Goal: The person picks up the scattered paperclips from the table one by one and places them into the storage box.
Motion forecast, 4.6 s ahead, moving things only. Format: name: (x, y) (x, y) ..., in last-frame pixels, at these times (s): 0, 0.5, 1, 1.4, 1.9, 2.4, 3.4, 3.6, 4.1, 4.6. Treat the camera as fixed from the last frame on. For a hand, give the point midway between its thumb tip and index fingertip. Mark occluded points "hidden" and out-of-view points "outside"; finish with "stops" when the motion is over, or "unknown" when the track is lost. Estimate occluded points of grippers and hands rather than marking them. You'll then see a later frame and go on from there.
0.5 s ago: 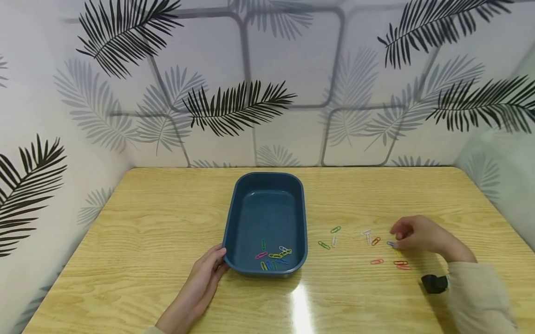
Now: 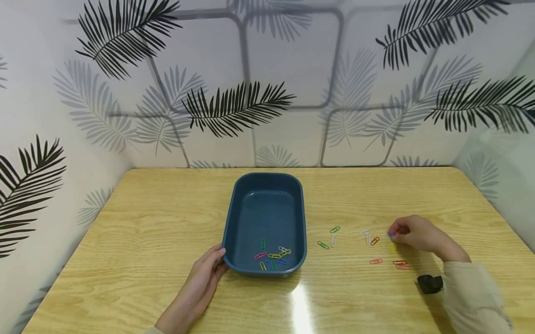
blue paperclip: (391, 235) (394, 223) (387, 223) (380, 221) (363, 225) (346, 229) (294, 239) (290, 240) (292, 238) (282, 265)
right hand: (382, 231) (382, 219) (378, 215) (372, 214) (357, 217) (343, 222) (295, 227) (289, 228) stops

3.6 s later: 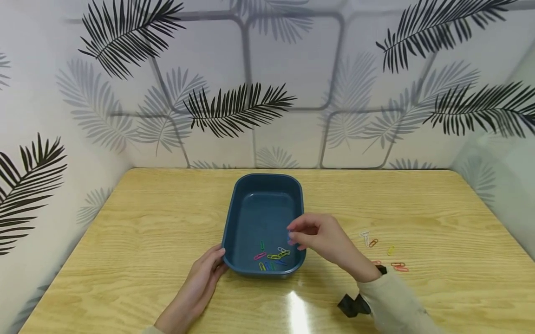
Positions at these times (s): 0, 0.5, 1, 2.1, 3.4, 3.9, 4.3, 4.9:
blue paperclip: (290, 240) (292, 239) (281, 266) stops
pink paperclip: (401, 269) (401, 269) (401, 269) (401, 269) (400, 268) (400, 265) (399, 259) (395, 246)
right hand: (289, 228) (289, 229) (290, 231) (348, 224) (388, 260) (388, 259) (386, 254) (382, 240)

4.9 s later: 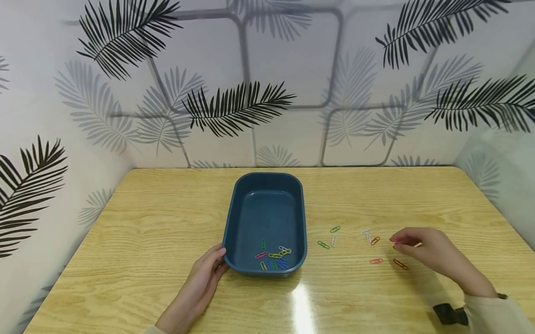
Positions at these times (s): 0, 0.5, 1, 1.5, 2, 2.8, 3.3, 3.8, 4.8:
pink paperclip: (396, 244) (385, 236) (362, 226) (325, 219) (305, 221) (301, 228) (287, 256) stops
right hand: (383, 238) (373, 231) (353, 224) (321, 215) (303, 218) (299, 221) (298, 223) (305, 224) (376, 229)

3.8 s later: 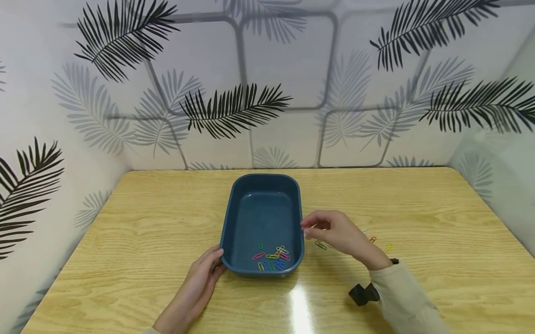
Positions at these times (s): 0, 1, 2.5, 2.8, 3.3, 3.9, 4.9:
red paperclip: (398, 264) (398, 264) (395, 258) (385, 241) (366, 223) (316, 219) (297, 242)
right hand: (302, 224) (372, 229) (386, 253) (375, 238) (356, 217) (313, 217) (295, 232)

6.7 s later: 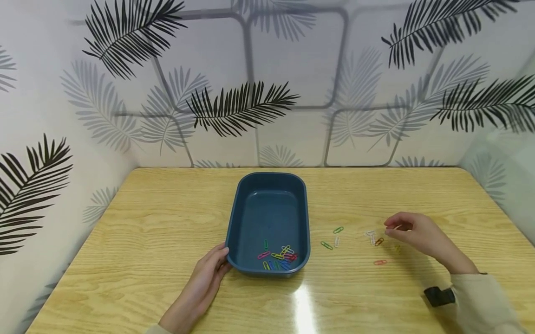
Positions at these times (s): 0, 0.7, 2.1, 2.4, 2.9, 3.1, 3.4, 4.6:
yellow paperclip: (396, 248) (399, 250) (391, 235) (374, 220) (329, 214) (317, 216) (307, 222) (284, 244)
right hand: (376, 224) (390, 245) (381, 231) (364, 212) (325, 205) (315, 207) (306, 214) (305, 210)

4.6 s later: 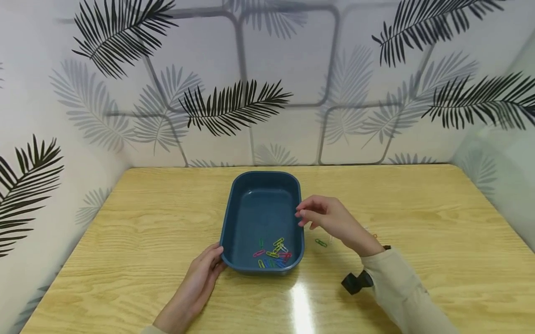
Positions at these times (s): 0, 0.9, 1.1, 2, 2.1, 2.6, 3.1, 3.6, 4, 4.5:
red paperclip: (374, 236) (374, 236) (374, 236) (371, 238) (372, 238) (371, 238) (370, 236) (366, 229) (353, 221) (328, 219)
right hand: (299, 208) (348, 210) (361, 222) (363, 236) (364, 237) (364, 236) (362, 233) (357, 225) (347, 214) (324, 207)

